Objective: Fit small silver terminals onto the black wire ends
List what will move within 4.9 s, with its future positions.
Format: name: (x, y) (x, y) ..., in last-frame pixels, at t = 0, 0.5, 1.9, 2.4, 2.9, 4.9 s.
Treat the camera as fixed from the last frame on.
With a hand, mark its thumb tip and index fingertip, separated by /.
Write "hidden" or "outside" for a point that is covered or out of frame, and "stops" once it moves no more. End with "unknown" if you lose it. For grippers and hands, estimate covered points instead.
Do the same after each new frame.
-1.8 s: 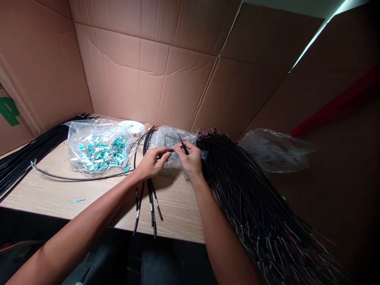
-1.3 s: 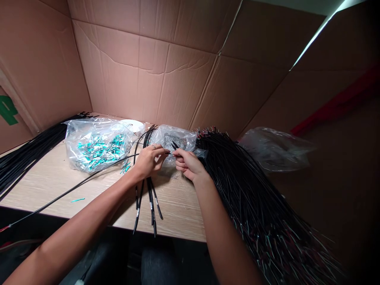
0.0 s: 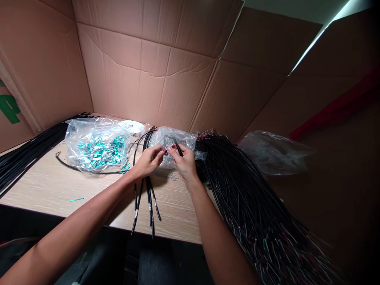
long black cable with stripped ends: (104, 173) (103, 174) (103, 175) (100, 174) hidden (80, 199)
small black thread snips: (179, 149) (178, 149) hidden (166, 136) (151, 142) hidden

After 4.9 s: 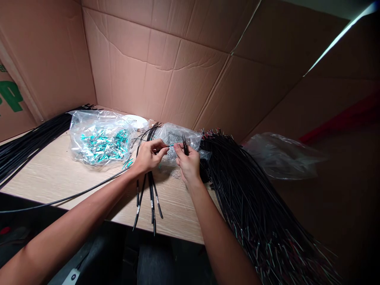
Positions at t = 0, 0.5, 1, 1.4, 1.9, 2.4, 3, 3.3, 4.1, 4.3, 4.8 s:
long black cable with stripped ends: (83, 192) (90, 189) (82, 183) (84, 169) (91, 167) (106, 166) (104, 166) (107, 165) (108, 169) (107, 167) (101, 162)
small black thread snips: hidden (186, 146) (184, 148) (182, 147) (189, 145) hidden hidden hidden hidden hidden (172, 148)
left hand: (170, 149)/(168, 151) (172, 150)/(169, 153) (173, 151)/(164, 154) (170, 154)/(160, 156) (170, 153)/(170, 153) (168, 144)/(169, 151) (171, 147)/(168, 155) (171, 144)/(166, 154) (168, 142)/(163, 152) (170, 142)/(167, 152) (162, 148)/(165, 151)

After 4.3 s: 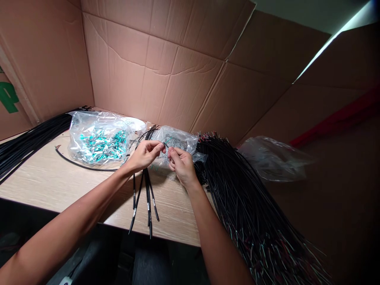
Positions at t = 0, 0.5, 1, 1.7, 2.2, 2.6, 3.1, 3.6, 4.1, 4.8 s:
long black cable with stripped ends: (104, 169) (97, 164) (104, 167) stops
small black thread snips: hidden (169, 150) (166, 147) (178, 152) (182, 151) (184, 149) (188, 147) (201, 148) (213, 150) (199, 146)
left hand: (167, 145)/(164, 154) (159, 150)/(162, 153) (162, 140)/(154, 151) (166, 148)/(161, 158) (167, 150)/(160, 160) (169, 151)/(159, 161) (168, 147)/(159, 158) (168, 149)/(162, 160) (166, 151)/(165, 156) (165, 150)/(162, 160)
right hand: (170, 147)/(170, 157) (168, 146)/(171, 159) (166, 148)/(163, 155) (169, 148)/(169, 152) (169, 150)/(170, 154) (173, 149)/(173, 152) (180, 145)/(181, 148) unknown

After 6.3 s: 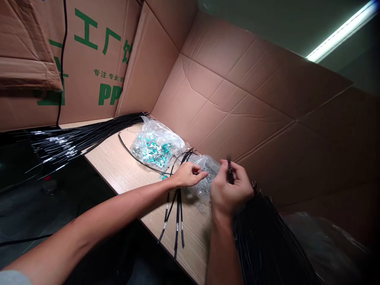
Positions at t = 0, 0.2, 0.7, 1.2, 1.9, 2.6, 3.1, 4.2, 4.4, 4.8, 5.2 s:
long black cable with stripped ends: (151, 168) (150, 167) (165, 175) (220, 181) (278, 240) outside outside hidden hidden hidden hidden
small black thread snips: (230, 173) (234, 182) (222, 185) (284, 211) (252, 221) outside outside outside outside (333, 277) (240, 197)
left hand: (209, 174)/(199, 180) (208, 174)/(197, 179) (211, 179)/(202, 183) (203, 173)/(197, 176) (239, 209)/(242, 189) (139, 122)/(151, 130) (148, 121)/(165, 125) outside/(280, 266) (245, 229)/(231, 196) (213, 185)/(212, 159) (214, 172)/(214, 160)
right hand: (223, 162)/(222, 160) (231, 173)/(222, 174) (214, 178)/(211, 178) (274, 197)/(272, 197) (242, 216)/(231, 209) outside outside/(250, 274) outside outside (375, 274)/(348, 217) (254, 186)/(241, 174)

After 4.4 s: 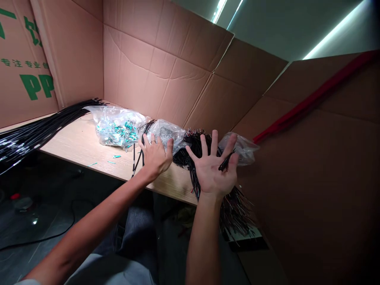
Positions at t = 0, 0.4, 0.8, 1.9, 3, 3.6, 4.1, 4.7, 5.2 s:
small black thread snips: (225, 162) (205, 141) (181, 134) (178, 135) (177, 136) (177, 136) (177, 136) (169, 141) (154, 147)
left hand: (177, 144)/(171, 132) (161, 132)/(155, 114) (162, 124)/(161, 117) (151, 125)/(149, 119) (152, 124)/(147, 119) (152, 125)/(147, 119) (153, 125)/(148, 120) (151, 124)/(149, 120) (149, 123)/(148, 119)
right hand: (236, 148)/(236, 130) (211, 129)/(209, 113) (186, 123)/(179, 119) (192, 130)/(176, 124) (189, 129)/(173, 126) (189, 130)/(173, 127) (189, 130)/(172, 127) (163, 134)/(159, 137) (146, 154)/(150, 157)

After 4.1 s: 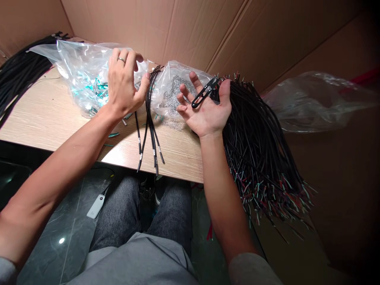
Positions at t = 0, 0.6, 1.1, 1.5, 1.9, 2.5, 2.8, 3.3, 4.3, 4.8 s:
small black thread snips: (204, 93) (188, 104) (164, 117) (161, 123) (165, 115) (166, 114) (166, 114) stops
left hand: (157, 76)/(146, 66) (153, 75)/(149, 66) (149, 72)/(147, 65) (145, 65)/(143, 64) (145, 65)/(144, 64) (146, 66)/(142, 64) (147, 66)/(143, 66) (146, 67)/(143, 65) (144, 69)/(147, 66) (141, 69)/(147, 66)
right hand: (231, 76)/(194, 75) (177, 92)/(169, 100) (153, 128)/(158, 132) (153, 136)/(162, 135) (158, 126)/(167, 128) (161, 123)/(167, 128) (160, 124)/(166, 129) stops

